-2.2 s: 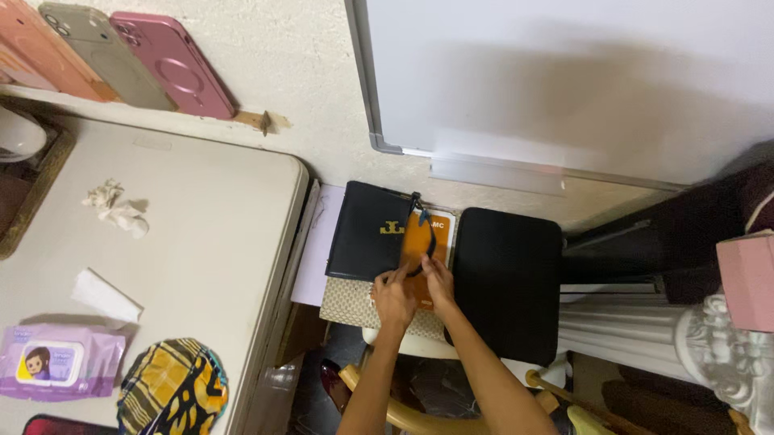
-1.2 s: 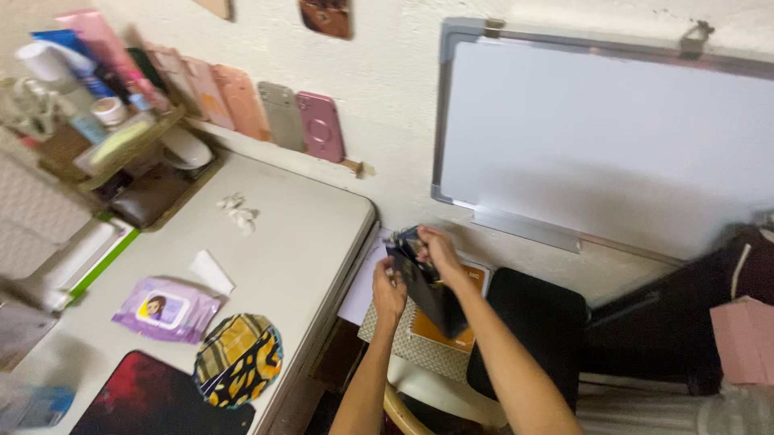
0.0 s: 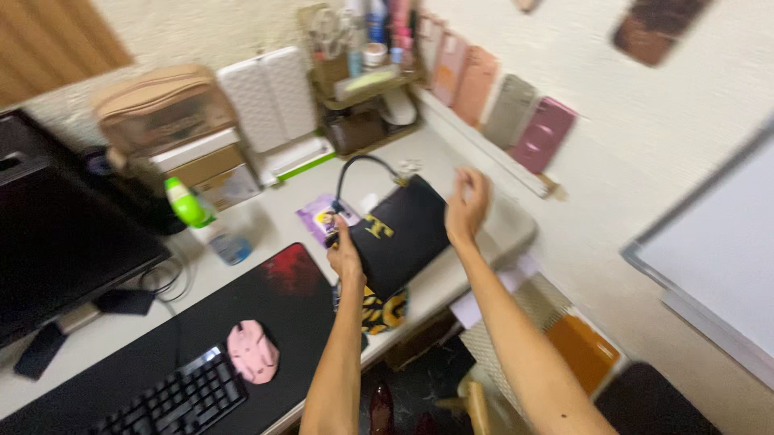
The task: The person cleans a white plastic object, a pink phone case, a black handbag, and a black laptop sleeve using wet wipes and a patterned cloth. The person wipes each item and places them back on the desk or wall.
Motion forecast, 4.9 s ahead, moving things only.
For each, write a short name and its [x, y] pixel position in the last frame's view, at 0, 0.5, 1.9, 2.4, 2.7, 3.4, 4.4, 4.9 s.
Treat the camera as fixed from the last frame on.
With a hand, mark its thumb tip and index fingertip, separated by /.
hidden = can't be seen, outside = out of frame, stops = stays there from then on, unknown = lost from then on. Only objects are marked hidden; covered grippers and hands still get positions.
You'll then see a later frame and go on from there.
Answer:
black handbag: [403, 236] [332, 220] [390, 161] [381, 185] [378, 178] [369, 197] [325, 215] [321, 212]
yellow and black patterned cloth: [377, 309] [367, 295] [374, 181] [433, 161] [431, 160] [398, 154] [366, 189] [326, 187]
left hand: [338, 217]/[345, 235] [267, 221]/[284, 238] [326, 165]/[353, 184] [327, 144]/[338, 165] [319, 140]/[334, 161] [318, 162]/[349, 173] [304, 182]/[330, 169] [321, 171]/[331, 156]
right hand: [460, 179]/[459, 178] [363, 274]/[381, 262] [353, 194]/[366, 169] [434, 130]/[434, 139] [435, 143]/[432, 148] [417, 134]/[394, 135] [360, 179]/[372, 163] [312, 176]/[320, 148]

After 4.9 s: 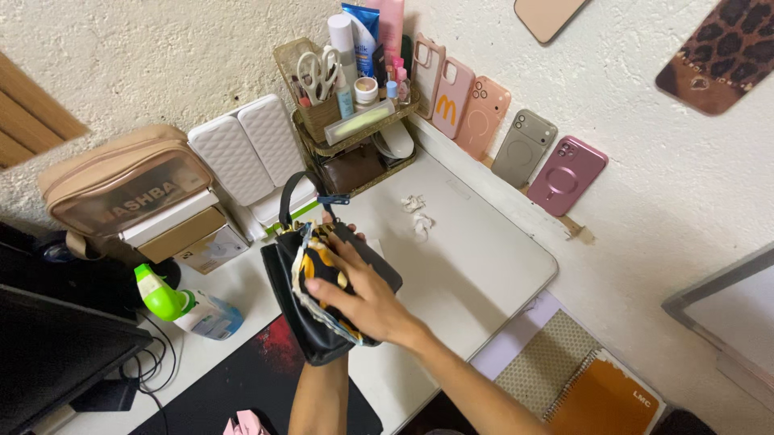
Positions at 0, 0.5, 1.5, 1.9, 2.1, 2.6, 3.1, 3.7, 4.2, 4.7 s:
black handbag: [324, 296] [322, 243] [310, 289] [348, 344] [354, 347] [362, 334] [411, 257] [464, 207] [445, 192] [441, 176]
yellow and black patterned cloth: [329, 280] [364, 256] [358, 333] [309, 236] [319, 246] [415, 247] [418, 315] stops
left hand: [321, 251]/[331, 225] [301, 246]/[347, 220] [306, 256]/[331, 264] [335, 295]/[352, 310] [339, 290]/[355, 304] [305, 219]/[321, 232] [343, 186]/[352, 198] [456, 200]/[420, 189] [457, 208]/[428, 179] [449, 213]/[425, 188]
right hand: [312, 285]/[318, 236] [322, 291]/[332, 251] [358, 307]/[367, 328] [321, 302]/[327, 236] [305, 252]/[312, 237] [410, 244]/[417, 238] [492, 235]/[455, 237] [487, 218]/[507, 205] [463, 199]/[479, 191] [453, 182]/[481, 174]

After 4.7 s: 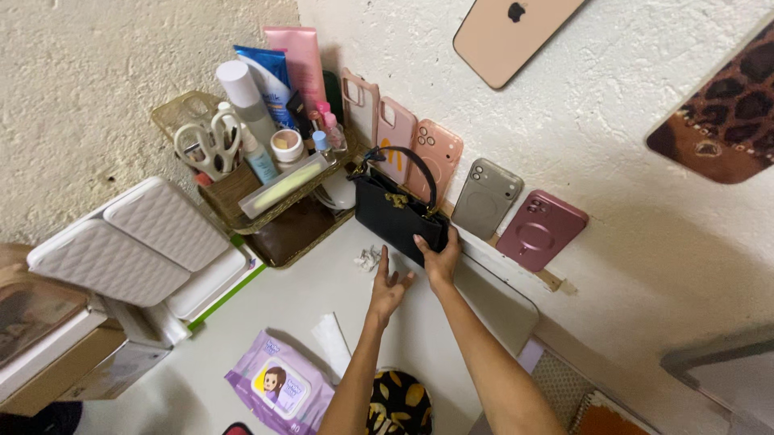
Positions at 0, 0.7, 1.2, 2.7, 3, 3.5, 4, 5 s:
left hand: [414, 275]/[383, 246] [412, 316]/[389, 288] [362, 362]/[362, 345] [496, 371]/[494, 349] [460, 350]/[445, 331] outside outside outside
right hand: [414, 236]/[443, 222] [438, 285]/[460, 283] [407, 334]/[396, 296] [512, 364]/[514, 348] [591, 418]/[594, 407] outside outside outside

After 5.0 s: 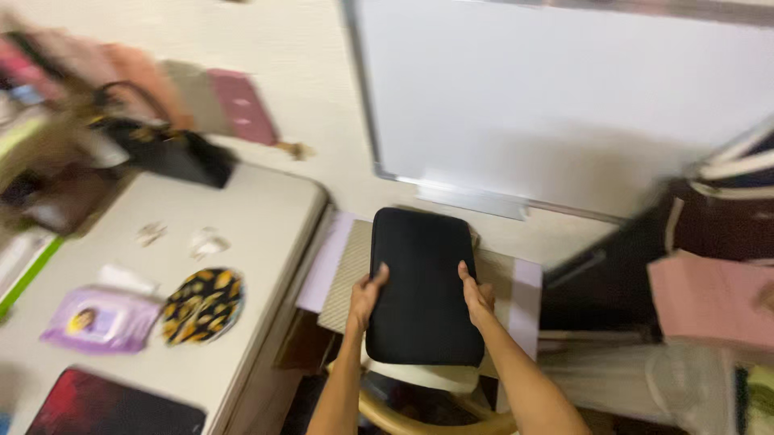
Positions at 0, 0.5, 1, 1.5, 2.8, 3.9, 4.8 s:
yellow and black patterned cloth: [202, 306] [202, 306] [202, 306] [229, 302] [111, 369] [45, 335] [66, 356]
black laptop sleeve: [422, 286] [287, 300] [61, 377] [72, 361] [129, 327] [103, 343] [103, 335]
left hand: [383, 266]/[376, 274] [254, 283]/[247, 282] [83, 337]/[49, 314] [73, 342]/[46, 331] [106, 375]/[123, 377] [91, 391]/[112, 386] [96, 387]/[114, 377]
right hand: [460, 263]/[467, 289] [340, 248]/[351, 261] [225, 273]/[231, 281] [242, 293]/[262, 277] [128, 408]/[92, 376] [52, 354]/[35, 326] [87, 378]/[57, 359]

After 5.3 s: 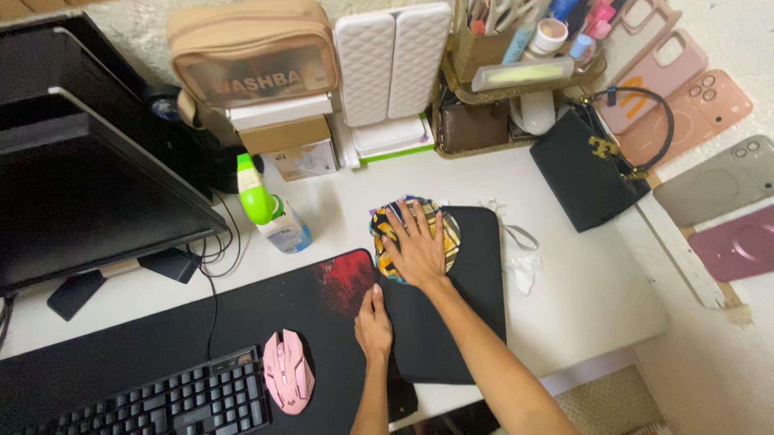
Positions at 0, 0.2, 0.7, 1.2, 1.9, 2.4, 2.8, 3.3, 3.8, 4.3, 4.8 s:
yellow and black patterned cloth: [415, 239] [460, 235] [495, 250] [407, 251] [456, 231] [470, 262] [473, 352] [469, 291] [464, 232] [438, 314] [430, 344]
left hand: [375, 286]/[376, 286] [376, 287]/[377, 287] [378, 288]/[379, 287] [376, 294]/[378, 293] [372, 285]/[376, 287] [374, 282]/[376, 282] [376, 283]/[376, 282] [377, 287]/[376, 285] [378, 282]/[380, 282] [378, 280]/[383, 281] [362, 325]/[368, 314]
right hand: [387, 238]/[392, 209] [431, 226]/[442, 198] [476, 233]/[496, 213] [371, 251]/[377, 218] [425, 221]/[440, 193] [439, 258]/[452, 225] [438, 356]/[448, 318] [435, 293]/[444, 258] [432, 226]/[442, 198] [403, 328]/[403, 291] [392, 374]/[391, 327]

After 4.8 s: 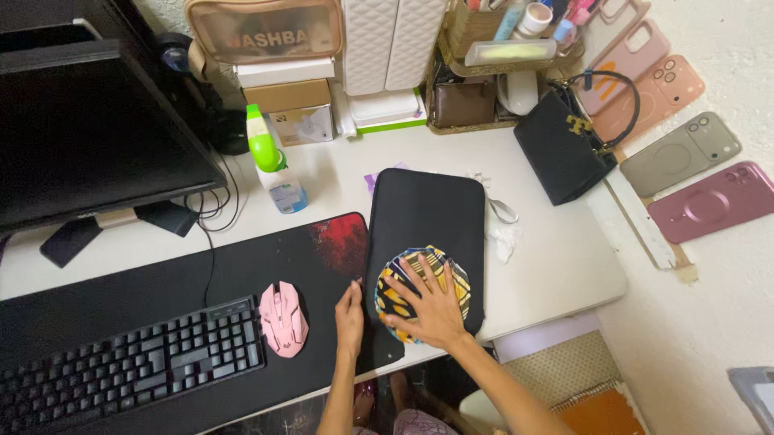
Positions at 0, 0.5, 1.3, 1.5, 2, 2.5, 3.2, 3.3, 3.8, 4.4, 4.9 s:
yellow and black patterned cloth: [422, 294] [409, 240] [393, 232] [391, 265] [418, 294] [469, 299] [408, 288] [407, 283] [394, 224] [393, 181] [378, 266]
black laptop sleeve: [426, 251] [421, 234] [422, 234] [423, 235] [423, 235] [427, 237] [430, 236] [430, 234] [423, 233] [419, 237] [424, 231]
left hand: [357, 283]/[362, 277] [376, 300]/[356, 289] [375, 305]/[358, 293] [370, 312]/[364, 298] [374, 310]/[361, 296] [381, 308]/[366, 296] [378, 314]/[365, 292] [375, 315]/[364, 293] [376, 303]/[359, 292] [368, 301]/[352, 290] [364, 311]/[358, 296]
right hand: [386, 320]/[386, 277] [377, 254]/[376, 222] [362, 247]/[360, 218] [360, 284]/[356, 253] [392, 311]/[384, 283] [443, 311]/[441, 282] [386, 315]/[369, 293] [386, 311]/[369, 290] [369, 240]/[360, 225] [363, 189]/[362, 166] [348, 288]/[344, 263]

